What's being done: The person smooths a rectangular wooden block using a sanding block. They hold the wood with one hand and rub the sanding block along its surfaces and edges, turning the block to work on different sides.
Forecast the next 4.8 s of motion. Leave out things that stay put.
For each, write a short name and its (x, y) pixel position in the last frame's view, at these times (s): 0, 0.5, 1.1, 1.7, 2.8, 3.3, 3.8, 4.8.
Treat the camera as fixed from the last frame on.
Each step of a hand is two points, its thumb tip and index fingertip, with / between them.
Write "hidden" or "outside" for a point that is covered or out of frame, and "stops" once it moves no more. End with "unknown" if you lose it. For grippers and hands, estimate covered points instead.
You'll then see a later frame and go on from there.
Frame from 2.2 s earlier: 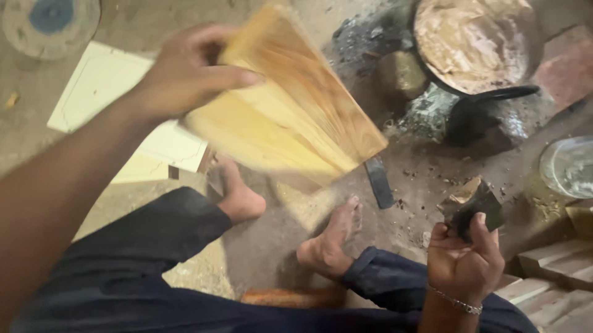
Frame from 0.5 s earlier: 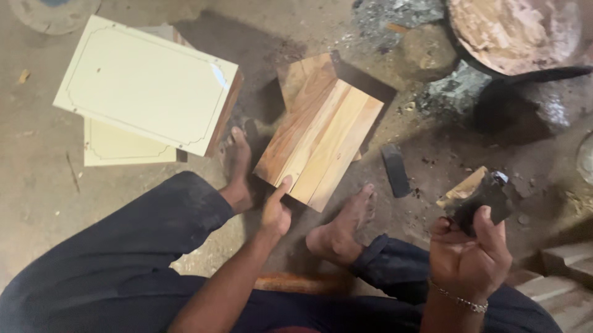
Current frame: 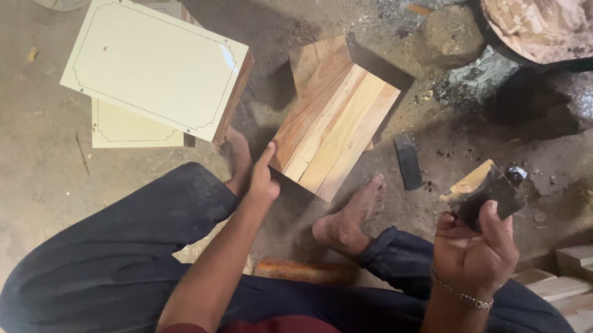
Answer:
rectangular wooden block of striped planks: (334, 128) (350, 130) (346, 141) (358, 85) (336, 104) (330, 102) (338, 102) (341, 99)
flat dark metal scraper: (482, 194) (487, 200) (495, 226) (483, 221) (463, 77) (400, 58) (452, 70) (394, 91)
left hand: (272, 147)/(280, 144) (293, 156)/(281, 138) (314, 126)/(304, 127) (324, 129)/(306, 96) (315, 152)/(290, 120) (316, 149)/(287, 118) (318, 151)/(291, 117) (323, 151)/(294, 116)
right hand: (494, 204)/(497, 186) (499, 208)/(505, 193) (500, 233)/(501, 217) (499, 232)/(499, 216) (474, 92)/(476, 67) (432, 97)/(405, 70) (474, 92)/(470, 72) (416, 100)/(402, 95)

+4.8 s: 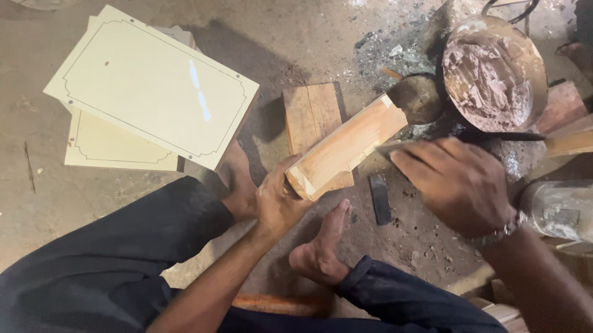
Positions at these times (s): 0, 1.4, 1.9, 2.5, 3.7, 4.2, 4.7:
rectangular wooden block of striped planks: (347, 147) (351, 149) (350, 149) (348, 149) (386, 184) (386, 184) (389, 190)
flat dark metal scraper: (397, 148) (360, 178) (355, 176) (346, 172) (439, 234) (463, 248) (474, 256)
left hand: (317, 189)/(296, 155) (319, 199)/(294, 169) (319, 198)/(299, 162) (322, 195)/(300, 160) (294, 211)/(293, 166) (366, 161)/(402, 180) (331, 162)/(346, 146)
right hand: (415, 158)/(402, 152) (357, 193)/(356, 180) (372, 210)/(359, 192) (351, 177)/(343, 167) (456, 242)/(453, 232) (479, 259)/(473, 244) (483, 261)/(488, 247)

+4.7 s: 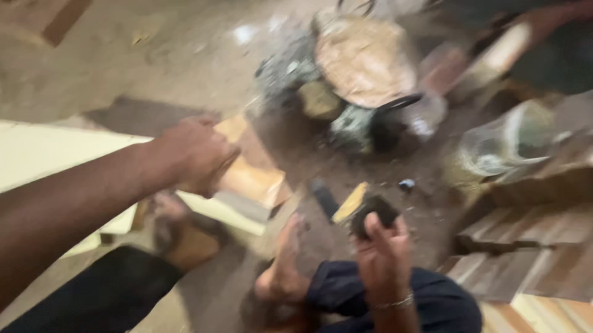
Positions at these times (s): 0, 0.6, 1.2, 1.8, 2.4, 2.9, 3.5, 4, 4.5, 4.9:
rectangular wooden block of striped planks: (236, 185) (215, 161) (206, 157) (206, 158) (195, 161) (195, 163) (207, 160) stops
flat dark metal scraper: (367, 212) (326, 168) (277, 160) (275, 169) (259, 147) (278, 162) (267, 103) (212, 205) (228, 171) (233, 139)
left hand: (206, 181)/(218, 163) (222, 176)/(218, 144) (224, 175)/(215, 150) (228, 171)/(218, 144) (183, 192)/(161, 157) (191, 191)/(162, 157) (238, 207)/(200, 186) (237, 210)/(202, 183) stops
right hand: (372, 213)/(376, 200) (333, 179)/(332, 165) (292, 172)/(279, 163) (294, 168)/(286, 170) (272, 172)/(262, 160) (294, 182)/(286, 172) (276, 109)/(268, 96) (233, 210)/(217, 201) (237, 183)/(226, 172) (253, 153)/(236, 142)

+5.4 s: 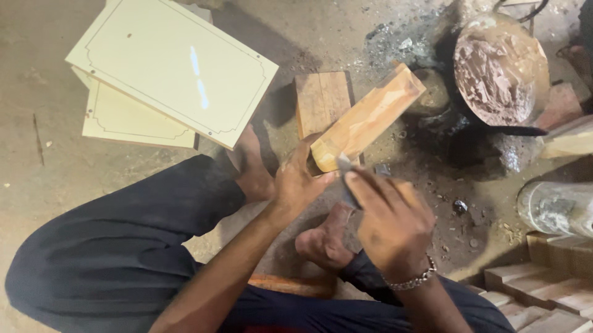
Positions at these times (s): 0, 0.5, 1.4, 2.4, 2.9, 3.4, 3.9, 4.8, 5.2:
rectangular wooden block of striped planks: (367, 117) (366, 119) (371, 118) (355, 117) (343, 133) (334, 140) (333, 136) stops
flat dark metal scraper: (348, 178) (356, 183) (365, 177) (481, 249) (461, 232) (418, 211) (386, 166) (372, 164) (365, 167)
left hand: (333, 172)/(317, 135) (336, 171)/(316, 133) (338, 173)/(319, 138) (363, 150)/(383, 124) (352, 185)/(358, 153) (301, 131)/(277, 130) (291, 136)/(267, 134) (290, 136)/(271, 135) (292, 135)/(263, 132)
right hand: (372, 191)/(359, 169) (361, 192)/(357, 179) (386, 199)/(374, 173) (493, 259)/(496, 245) (470, 238)/(471, 226) (421, 213)/(424, 202) (391, 172)/(388, 165) (373, 176)/(369, 166) (366, 177)/(362, 167)

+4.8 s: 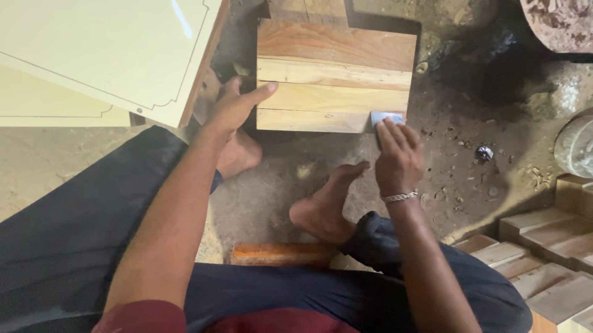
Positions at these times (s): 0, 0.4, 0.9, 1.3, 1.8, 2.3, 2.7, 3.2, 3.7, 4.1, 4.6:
rectangular wooden block of striped planks: (335, 78) (338, 76) (334, 81) (332, 79) (336, 81) (347, 71) (351, 63) (343, 64) (335, 71) (328, 77) (321, 75)
flat dark metal scraper: (387, 121) (377, 126) (364, 130) (352, 118) (343, 122) outside outside outside (526, 53) (382, 123) (348, 120)
left hand: (273, 89)/(252, 82) (275, 87)/(241, 78) (278, 89)/(242, 79) (276, 89)/(243, 79) (278, 90)/(250, 81) (277, 83)/(253, 82) (275, 92)/(257, 92) (269, 91)/(263, 94) (276, 88)/(254, 89) (275, 86)/(256, 86) (271, 86)/(265, 87)
right hand: (387, 137)/(383, 126) (377, 140)/(372, 126) (365, 144)/(358, 127) (356, 137)/(348, 120) (344, 143)/(336, 125) (588, 9)/outside outside outside (538, 59)/(537, 50) (384, 129)/(392, 123) (357, 130)/(350, 124)

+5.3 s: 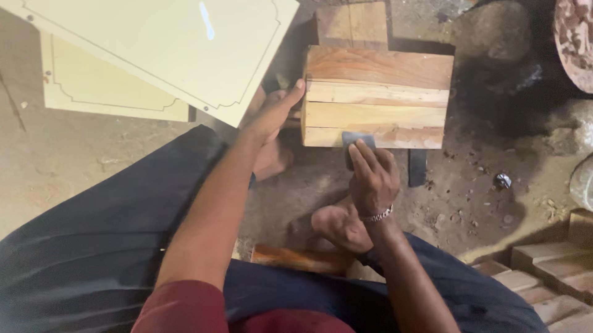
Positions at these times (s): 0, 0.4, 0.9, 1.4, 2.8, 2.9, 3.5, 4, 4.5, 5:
rectangular wooden block of striped planks: (377, 99) (376, 101) (376, 101) (376, 101) (376, 101) (376, 101) (382, 106) (432, 113) (379, 102) (376, 84)
flat dark metal scraper: (358, 144) (340, 150) (329, 139) (321, 138) (318, 152) (325, 143) (379, 164) (445, 184) (444, 161) (425, 112)
left hand: (301, 83)/(312, 95) (290, 80)/(299, 90) (264, 88)/(286, 86) (258, 88)/(272, 82) (260, 85)/(269, 78) (259, 85)/(269, 80) (311, 87)/(284, 88) (330, 90)/(324, 86) (279, 80)/(283, 80) (283, 81)/(276, 75)
right hand: (359, 150)/(354, 142) (345, 161)/(336, 146) (331, 160)/(325, 141) (325, 161)/(316, 138) (327, 172)/(316, 153) (329, 158)/(321, 140) (384, 165)/(385, 157) (453, 192)/(450, 183) (448, 165)/(456, 158) (422, 134)/(420, 117)

